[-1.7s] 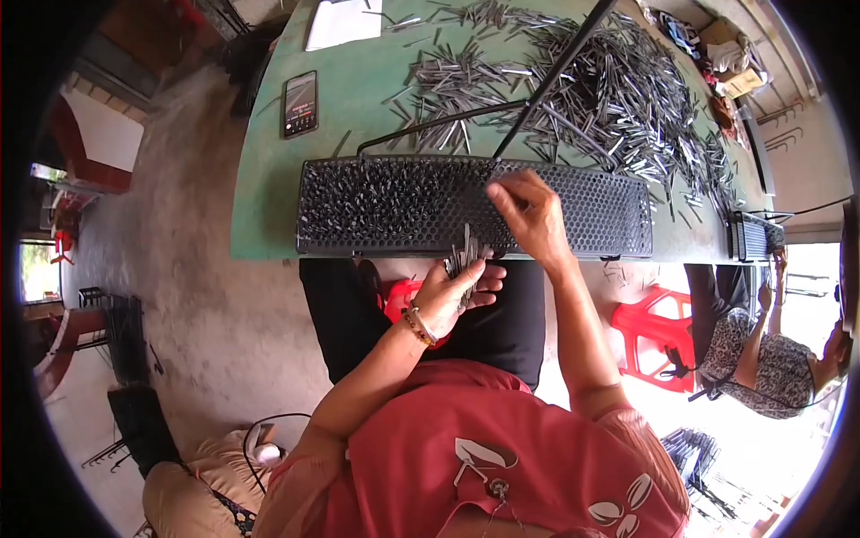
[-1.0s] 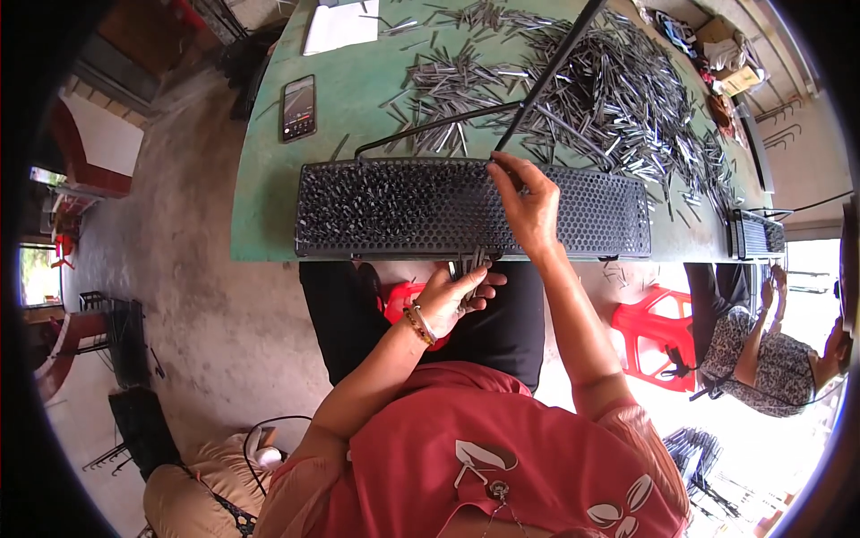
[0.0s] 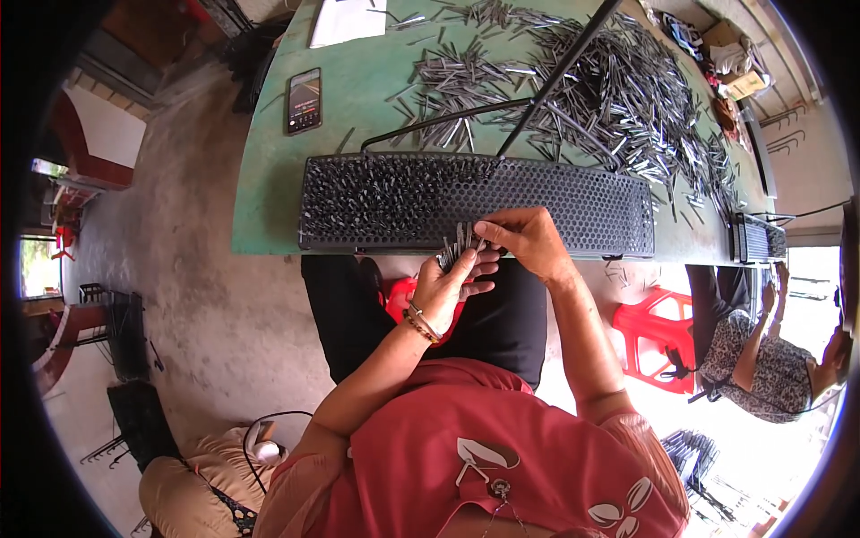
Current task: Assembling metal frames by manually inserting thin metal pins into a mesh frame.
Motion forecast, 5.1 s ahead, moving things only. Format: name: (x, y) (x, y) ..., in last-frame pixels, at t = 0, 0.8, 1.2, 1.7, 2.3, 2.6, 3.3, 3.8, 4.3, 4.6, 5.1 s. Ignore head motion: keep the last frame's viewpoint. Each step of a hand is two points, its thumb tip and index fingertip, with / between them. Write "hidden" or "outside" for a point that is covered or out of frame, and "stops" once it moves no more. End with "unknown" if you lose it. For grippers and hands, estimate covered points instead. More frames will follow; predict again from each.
right hand: (481, 228)/(481, 229) (478, 166)/(481, 158) (469, 176)/(471, 163) (466, 182)/(465, 167) (469, 190)/(468, 170) (469, 233)/(472, 230) (465, 174)/(467, 164) (461, 183)/(463, 170) (466, 184)/(465, 169) (460, 188)/(459, 173) (467, 186)/(468, 174)

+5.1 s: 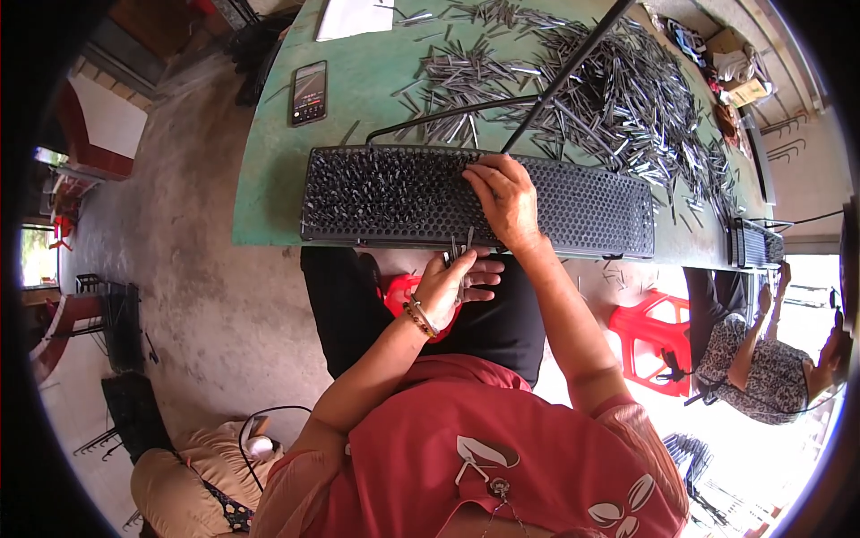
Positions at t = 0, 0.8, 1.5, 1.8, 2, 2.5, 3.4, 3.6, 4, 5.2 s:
right hand: (471, 181)/(472, 169) (496, 198)/(495, 192) (483, 181)/(484, 164) (480, 194)/(483, 183) (468, 229)/(470, 229) (485, 164)/(489, 157) (477, 183)/(476, 172) (478, 183)/(480, 173) (479, 181)/(483, 169) (479, 175)/(481, 165)

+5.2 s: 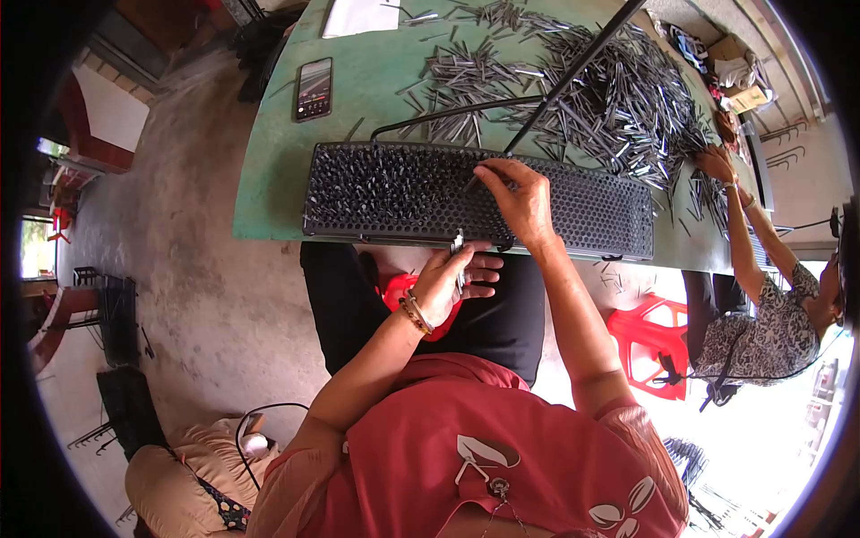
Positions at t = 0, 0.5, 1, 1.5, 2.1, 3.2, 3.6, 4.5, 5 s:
right hand: (483, 174)/(486, 163) (474, 218)/(474, 217) (484, 179)/(485, 169) (464, 184)/(465, 166) (480, 215)/(481, 205) (456, 188)/(460, 177) (460, 195)/(459, 184) (462, 194)/(458, 181) (463, 239)/(469, 238)

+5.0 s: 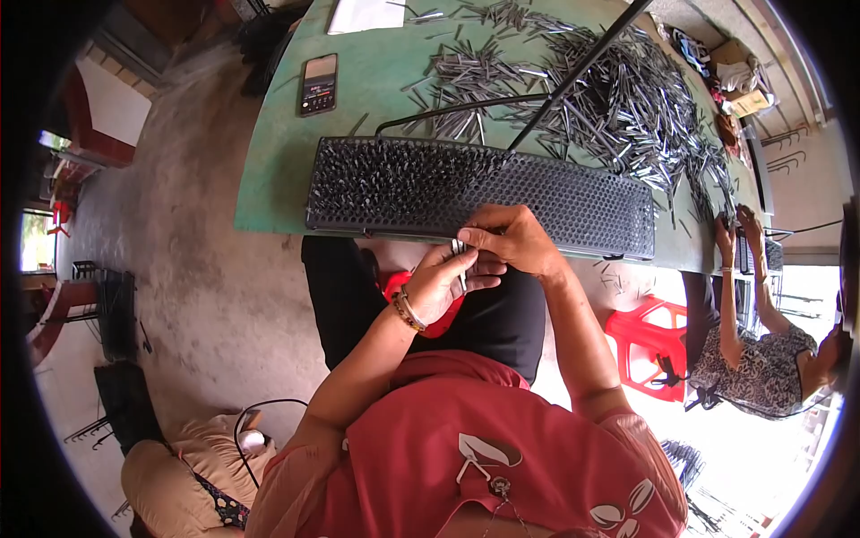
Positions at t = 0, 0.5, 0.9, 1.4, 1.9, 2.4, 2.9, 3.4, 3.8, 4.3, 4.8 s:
left hand: (470, 249)/(488, 245) (468, 246)/(488, 245) (466, 252)/(485, 246) (468, 258)/(488, 249) (474, 258)/(501, 252) (475, 275)/(499, 248) (470, 275)/(496, 249) (470, 269)/(487, 244) (447, 254)/(467, 230) (417, 59)/(408, 47) (470, 70)/(451, 56)
right hand: (466, 234)/(472, 234) (470, 180)/(475, 174) (470, 185)/(475, 175) (465, 200)/(468, 188) (475, 234)/(473, 230) (492, 173)/(494, 164) (470, 234)/(471, 222) (490, 175)/(494, 168) (474, 194)/(481, 179) (588, 116)/(585, 120) (507, 162)/(485, 160)

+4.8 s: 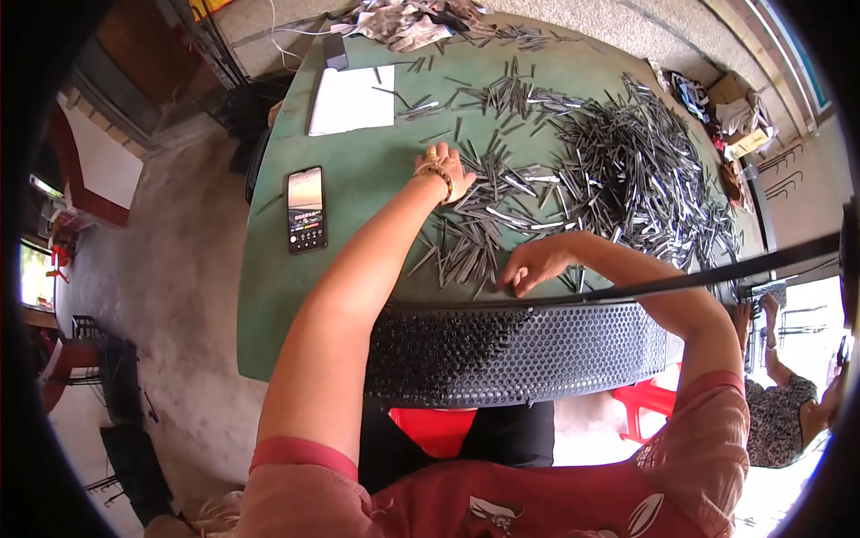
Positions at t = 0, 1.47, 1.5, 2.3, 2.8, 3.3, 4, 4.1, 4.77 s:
bundle of thin metal pins: hidden (489, 205) (489, 205) (458, 154) (483, 128) (538, 244) (521, 451) (509, 432) (496, 401)
thin metal pin: hidden hidden hidden hidden hidden hidden (536, 390) (554, 363) hidden
left hand: (472, 175)/(449, 154) (464, 223)/(460, 205) (465, 223)/(459, 205) (475, 170)/(463, 160) (496, 151)/(490, 153) (550, 295)/(538, 288) (533, 470)/(536, 462) (525, 444)/(529, 437) (508, 413)/(515, 402)
right hand: (518, 294)/(495, 289) (682, 335)/(676, 328) (680, 339)/(674, 333) (676, 351)/(672, 344) (677, 355)/(674, 346) (658, 369)/(641, 346) (566, 385)/(550, 382) (581, 360)/(568, 355) (550, 309)/(553, 304)

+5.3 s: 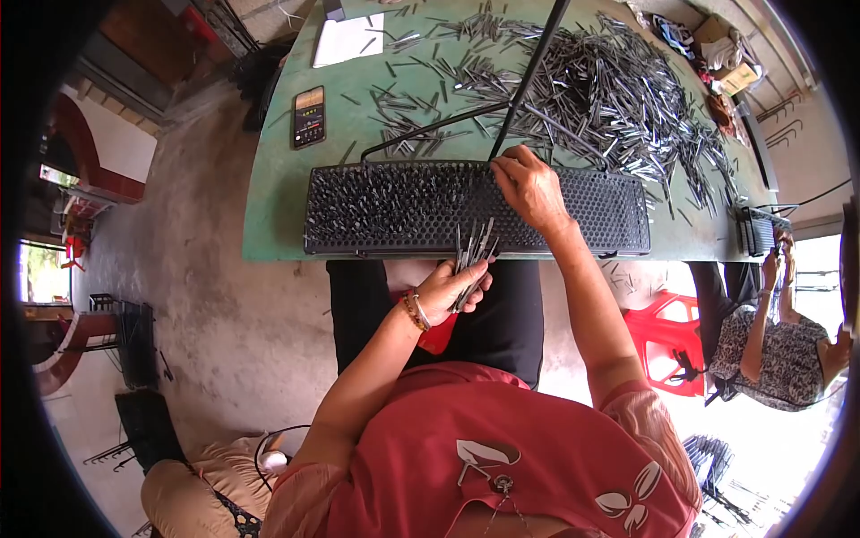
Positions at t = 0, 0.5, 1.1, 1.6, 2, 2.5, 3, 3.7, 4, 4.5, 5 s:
left hand: (480, 267)/(493, 263) (486, 268)/(498, 264) (496, 259)/(509, 263) (494, 264)/(504, 270) (494, 263)/(504, 268) (498, 264)/(507, 268) (496, 267)/(504, 272) (498, 270)/(505, 271) (498, 270)/(505, 267) (495, 269)/(504, 262) (496, 263)/(505, 264)
right hand: (498, 168)/(501, 166) (496, 196)/(498, 193) (529, 154)/(529, 148) (506, 165)/(505, 153) (501, 175)/(501, 162) (517, 184)/(514, 182) (525, 156)/(524, 149) (516, 166)/(514, 155) (519, 164)/(518, 155) (504, 202)/(507, 199) (515, 160)/(520, 145)

